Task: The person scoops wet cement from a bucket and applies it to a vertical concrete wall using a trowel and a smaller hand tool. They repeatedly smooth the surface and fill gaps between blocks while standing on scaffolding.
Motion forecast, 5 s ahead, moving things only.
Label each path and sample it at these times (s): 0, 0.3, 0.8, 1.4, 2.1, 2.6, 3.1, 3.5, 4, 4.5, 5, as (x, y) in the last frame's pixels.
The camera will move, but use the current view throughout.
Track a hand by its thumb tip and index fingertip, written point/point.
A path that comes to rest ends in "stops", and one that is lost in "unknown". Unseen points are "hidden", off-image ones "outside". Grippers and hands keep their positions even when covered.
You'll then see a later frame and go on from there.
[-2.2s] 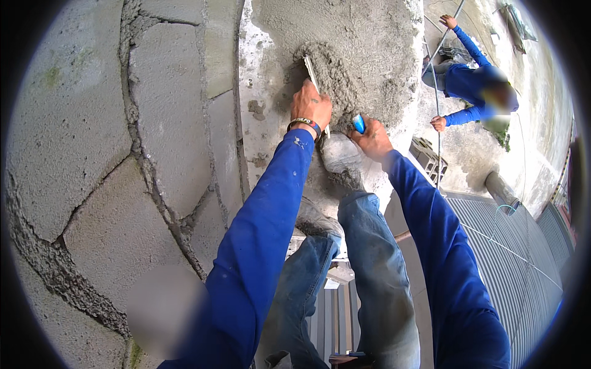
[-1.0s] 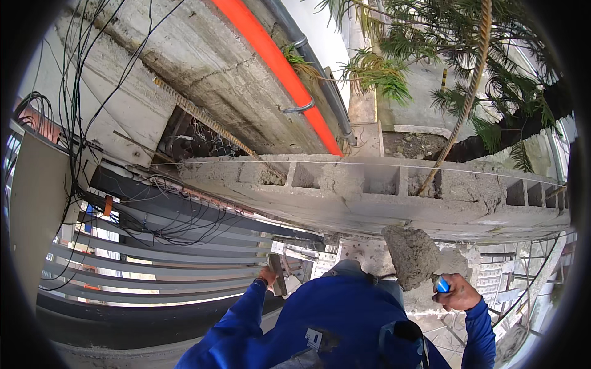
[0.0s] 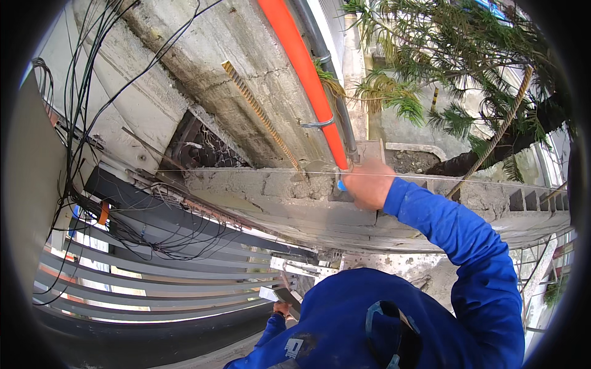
masonry trowel with blue and white handle: (336, 183) (340, 151) (334, 164) (336, 182) (333, 162) (320, 157) (346, 178) (436, 270) (429, 287) (414, 289) (410, 292)
flat white rectangular hand float: (288, 299) (288, 296) (286, 289) (284, 286) (283, 290) (290, 273) (303, 259) (349, 254) (399, 260) (417, 264) (413, 271)
left hand: (293, 307)/(287, 303) (291, 302)/(287, 302) (288, 293)/(284, 294) (286, 292)/(286, 291) (285, 293)/(284, 295) (289, 280)/(288, 280) (298, 265)/(298, 265) (343, 257)/(346, 251) (400, 263)/(401, 260) (418, 265)/(419, 261) (413, 273)/(414, 269)
right hand: (364, 194)/(361, 188) (343, 183)/(350, 185) (335, 190)/(336, 187) (344, 208)/(354, 208) (363, 187)/(353, 172) (352, 181)/(349, 171) (357, 204)/(357, 199) (431, 288)/(440, 275) (420, 297)/(423, 296) (409, 301)/(412, 296) (407, 296)/(404, 300)

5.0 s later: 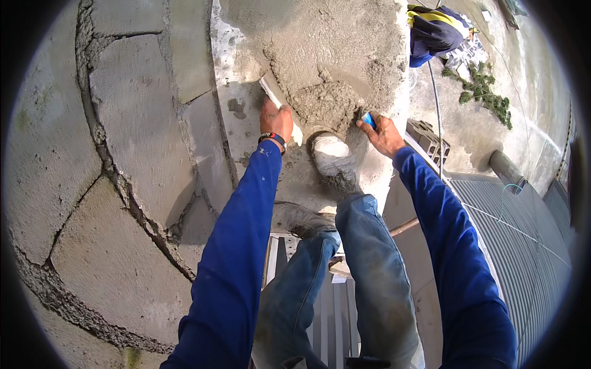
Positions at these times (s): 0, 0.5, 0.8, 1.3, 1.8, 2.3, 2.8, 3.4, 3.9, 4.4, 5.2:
masonry trowel with blue and white handle: (347, 107) (349, 133) hidden hidden hidden hidden hidden hidden hidden hidden (319, 76)
flat white rectangular hand float: (279, 104) (274, 129) outside outside outside outside outside outside outside outside (258, 136)
left hand: (284, 108)/(275, 99) (285, 142)/(269, 124) outside outside outside outside outside outside outside outside (261, 148)/(255, 137)
right hand: (360, 125)/(370, 126) (362, 167)/(373, 162) unknown

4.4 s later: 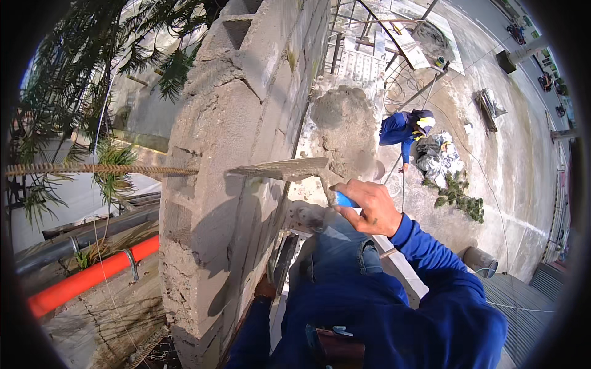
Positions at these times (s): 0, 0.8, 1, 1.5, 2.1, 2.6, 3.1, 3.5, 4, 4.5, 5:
masonry trowel with blue and white handle: (312, 173) (337, 147) (342, 162) (349, 162) (338, 171) (337, 161) (346, 170) (276, 227) (163, 322) (194, 337) (178, 357)
flat white rectangular hand float: (272, 270) (310, 162) (314, 161) (319, 158) (321, 159) (325, 157) (274, 234) (302, 317) (337, 299) (318, 301) (323, 304)
left hand: (273, 279)/(269, 276) (310, 166)/(308, 163) (314, 164)/(312, 160) (320, 162)/(317, 156) (323, 161)/(320, 158) (327, 159)/(323, 158) (278, 245)/(271, 238) (304, 315)/(300, 315) (347, 298)/(350, 298) (319, 302)/(318, 301) (324, 304)/(322, 305)
right hand: (342, 210)/(337, 190) (351, 154)/(344, 149) (357, 169)/(352, 164) (349, 178)/(351, 172) (342, 179)/(343, 181) (340, 170)/(342, 171) (373, 181)/(372, 177) (336, 212)/(329, 201) (178, 305)/(160, 312) (212, 351)/(208, 332) (181, 349)/(176, 350)

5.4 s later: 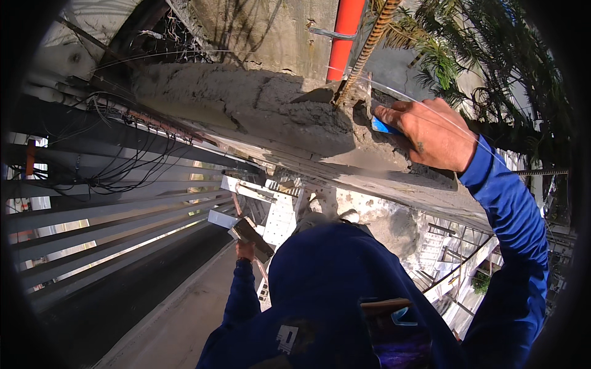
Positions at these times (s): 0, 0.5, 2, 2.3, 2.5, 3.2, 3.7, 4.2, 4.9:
masonry trowel with blue and white handle: (362, 106) (390, 175) (387, 119) (439, 154) (385, 156) (371, 194) (269, 107) (423, 176) (435, 244)
flat white rectangular hand float: (252, 240) (244, 209) (242, 233) (247, 209) (257, 203) (240, 230) (237, 227) (236, 204) (389, 199)
left hand: (253, 244)/(249, 241) (246, 214)/(243, 206) (250, 239)/(248, 232) (253, 226)/(250, 219) (260, 203)/(259, 198) (243, 244)/(241, 243) (244, 241)/(238, 235) (245, 221)/(242, 218) (422, 206)/(428, 195)
right hand: (410, 135)/(391, 112) (427, 237)/(433, 214) (418, 124)/(414, 131) (462, 177)/(455, 182) (427, 180)/(422, 187) (421, 226)/(414, 230) (310, 143)/(306, 159) (462, 215)/(457, 221) (442, 271)/(447, 274)

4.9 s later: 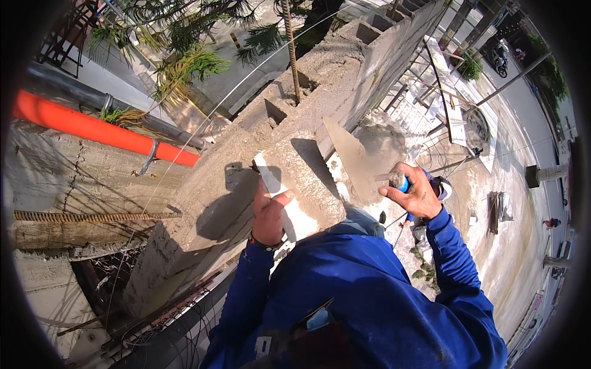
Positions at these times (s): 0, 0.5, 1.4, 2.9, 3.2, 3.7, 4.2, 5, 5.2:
masonry trowel with blue and white handle: (362, 168) (397, 146) (319, 136) (234, 124) (234, 124) (234, 124) hidden hidden hidden
flat white rectangular hand float: (300, 187) (327, 162) (263, 168) (199, 163) (200, 158) (200, 158) hidden hidden hidden
left hand: (287, 195)/(285, 177) (316, 158)/(325, 142) (221, 172)/(226, 163) (205, 153)/(197, 142) (354, 159)/(365, 161) (363, 151)/(362, 144) (377, 167)/(371, 162) unknown
right hand: (382, 191)/(393, 181) (421, 177)/(424, 163) (358, 161)/(350, 145) (359, 136)/(357, 119) (419, 220)/(416, 221) (417, 240)/(414, 241) (418, 212)/(417, 213) (389, 189)/(387, 192) (390, 189)/(389, 192)

